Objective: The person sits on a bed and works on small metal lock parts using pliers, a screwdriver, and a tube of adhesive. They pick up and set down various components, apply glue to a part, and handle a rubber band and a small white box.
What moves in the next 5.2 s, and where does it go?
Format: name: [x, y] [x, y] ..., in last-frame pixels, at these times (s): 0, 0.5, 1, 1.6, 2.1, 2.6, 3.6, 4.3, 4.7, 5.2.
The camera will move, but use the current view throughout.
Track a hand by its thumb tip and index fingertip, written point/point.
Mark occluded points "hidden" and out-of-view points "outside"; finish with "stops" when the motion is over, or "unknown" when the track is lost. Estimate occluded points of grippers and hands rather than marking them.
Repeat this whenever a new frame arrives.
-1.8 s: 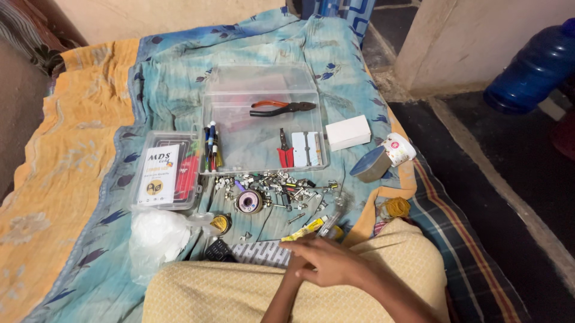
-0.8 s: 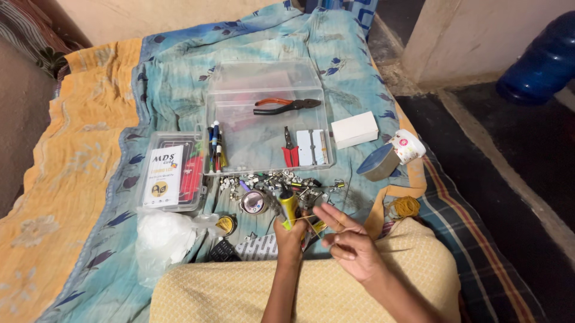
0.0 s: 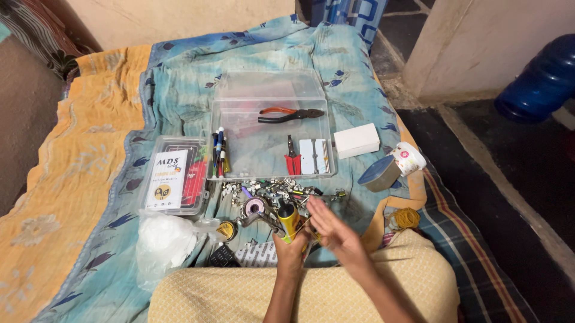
bundle of hand tools with wrench and glue tube: [287, 223] [314, 239] [334, 246] [314, 256] [305, 232] [312, 238] [334, 254] [331, 253] [335, 265] [341, 289]
thin yellow rubber band: [302, 229] [336, 233] [348, 242] [321, 253] [300, 262] [320, 253] [353, 237] [359, 238] [349, 251] [335, 274]
left hand: [308, 231]/[305, 221] [322, 246]/[318, 233] [333, 258]/[331, 230] [317, 262]/[314, 240] [297, 242]/[292, 239] [301, 253]/[300, 239] [321, 254]/[322, 242] [321, 257]/[319, 241] [326, 266]/[324, 252] [336, 287]/[334, 270]
right hand: [325, 229]/[319, 195] [331, 225]/[329, 199] [360, 236]/[343, 214] [320, 260]/[313, 257] [296, 278]/[293, 255] [344, 229]/[340, 209] [350, 225]/[345, 213] [356, 220]/[362, 212] [341, 232]/[337, 232] [326, 256]/[332, 264]

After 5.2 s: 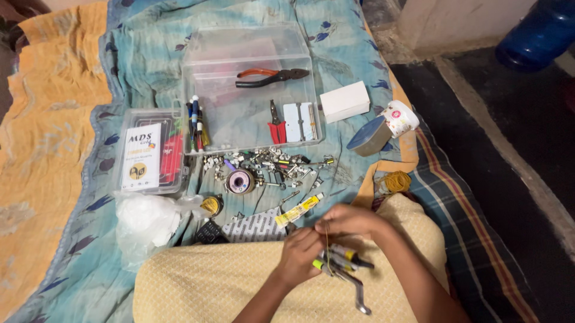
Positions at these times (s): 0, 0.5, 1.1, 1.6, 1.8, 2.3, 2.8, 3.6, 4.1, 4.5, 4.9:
bundle of hand tools with wrench and glue tube: [332, 260] [305, 218] [296, 207] [295, 212] [295, 210] [294, 211] [293, 207] [293, 211] [281, 202] [271, 196] [254, 199]
thin yellow rubber band: [327, 245] hidden hidden [293, 213] [293, 213] [292, 216] [289, 214] [287, 221] [285, 226] [277, 221] [284, 207]
left hand: [327, 258]/[325, 243] [314, 231]/[318, 217] [306, 219]/[307, 209] [302, 221]/[289, 216] [302, 223]/[285, 217] [296, 225]/[286, 217] [293, 223]/[281, 211] [300, 231]/[303, 212] [297, 218]/[292, 201] [285, 205]/[278, 197] [275, 196]/[261, 190]
right hand: [317, 228]/[324, 235] [322, 210]/[318, 214] [295, 225]/[299, 209] [298, 216]/[300, 212] [300, 220]/[303, 218] [297, 228]/[300, 224] [294, 226]/[295, 218] [298, 226]/[289, 218] [294, 237]/[292, 234] [316, 251]/[309, 261] [320, 203]/[305, 179]

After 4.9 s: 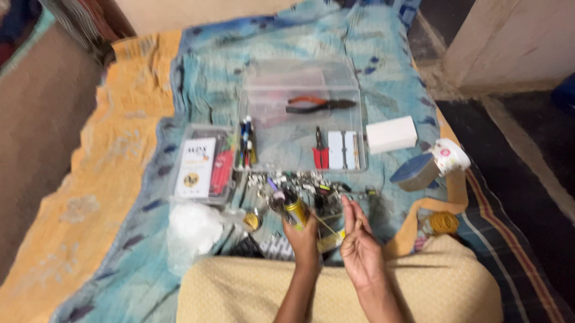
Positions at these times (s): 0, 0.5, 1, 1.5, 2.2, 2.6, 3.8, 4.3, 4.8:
bundle of hand tools with wrench and glue tube: [294, 212] [306, 224] [295, 218] [327, 232] [340, 242] [335, 245] [341, 247] [342, 253] [342, 252]
thin yellow rubber band: [323, 224] [321, 229] [313, 225] [337, 242] [372, 231] [341, 236] [346, 243] [362, 249] [351, 250]
left hand: [314, 212]/[301, 204] [323, 230]/[310, 214] [315, 224]/[305, 212] [321, 236]/[317, 216] [317, 242]/[325, 226] [318, 245]/[323, 227] [333, 253]/[336, 235] [336, 263]/[342, 236] [336, 259]/[342, 235]
right hand: [363, 225]/[348, 199] [349, 212]/[350, 196] [347, 236]/[357, 184] [329, 224]/[339, 211] [369, 223]/[366, 210] [357, 228]/[348, 223] [351, 243]/[345, 232] [356, 254]/[346, 243] [351, 262]/[349, 245]

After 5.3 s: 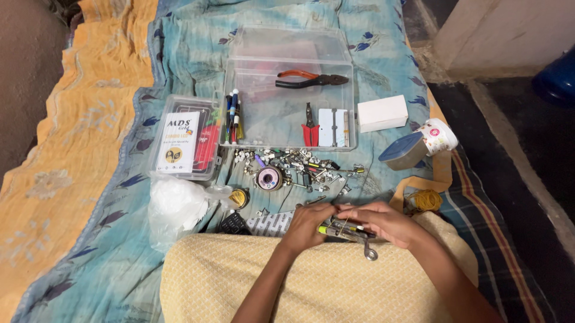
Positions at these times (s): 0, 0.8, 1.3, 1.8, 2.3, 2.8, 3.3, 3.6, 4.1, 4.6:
bundle of hand tools with wrench and glue tube: [338, 231] [329, 222] [336, 212] [332, 209] [335, 212] [337, 212] [327, 204] [343, 205] [317, 204] [325, 209]
left hand: [323, 228]/[332, 216] [338, 231]/[338, 213] [349, 223]/[341, 202] [340, 220]/[324, 205] [333, 223]/[325, 206] [331, 226]/[326, 214] [328, 213]/[318, 204] [331, 213]/[325, 211] [322, 212]/[316, 204] [326, 213]/[318, 204]
right hand: [354, 214]/[341, 217] [358, 223]/[331, 203] [355, 218]/[351, 202] [342, 220]/[340, 216] [339, 215]/[340, 209] [343, 213]/[341, 212] [324, 237]/[324, 229] [330, 240]/[327, 225] [332, 235]/[325, 220] [344, 205]/[343, 201]

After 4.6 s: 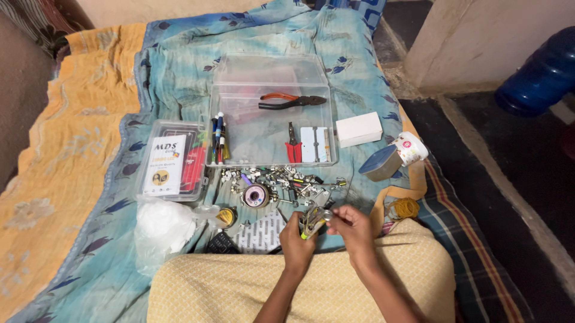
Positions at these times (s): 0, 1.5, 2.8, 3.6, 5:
bundle of hand tools with wrench and glue tube: [313, 223] [318, 216] [234, 132] [233, 131] [233, 140]
purple solder wire spool: [255, 196] [255, 196] [255, 196] [255, 196] [270, 206]
left hand: [313, 226]/[305, 218] [323, 225]/[314, 209] [228, 152]/[228, 150] [235, 162]/[225, 155] [258, 218]/[255, 205]
right hand: [330, 218]/[330, 214] [311, 230]/[322, 205] [239, 148]/[242, 128] [226, 152]/[249, 131] [268, 216]/[270, 203]

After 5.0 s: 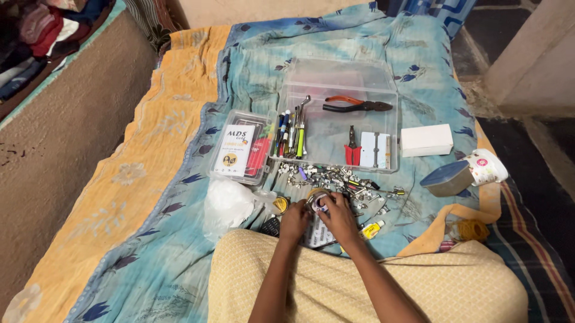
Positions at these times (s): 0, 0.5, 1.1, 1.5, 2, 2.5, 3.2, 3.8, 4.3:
purple solder wire spool: [321, 203] [321, 198] [341, 203] hidden hidden hidden hidden hidden [346, 199]
left hand: [308, 213]/[306, 200] [311, 215]/[306, 208] [298, 196]/[294, 193] [303, 196]/[301, 193] [306, 196]/[306, 199] [265, 191]/[269, 190] [295, 192]/[311, 192] [302, 198]/[311, 192] [308, 200]/[314, 196]
right hand: [319, 212]/[323, 200] [320, 208]/[324, 199] [348, 196]/[349, 191] [320, 204]/[327, 188] [314, 214]/[322, 192] [314, 218]/[325, 184] [313, 219]/[322, 180] [309, 212]/[322, 185] [312, 208]/[318, 196]

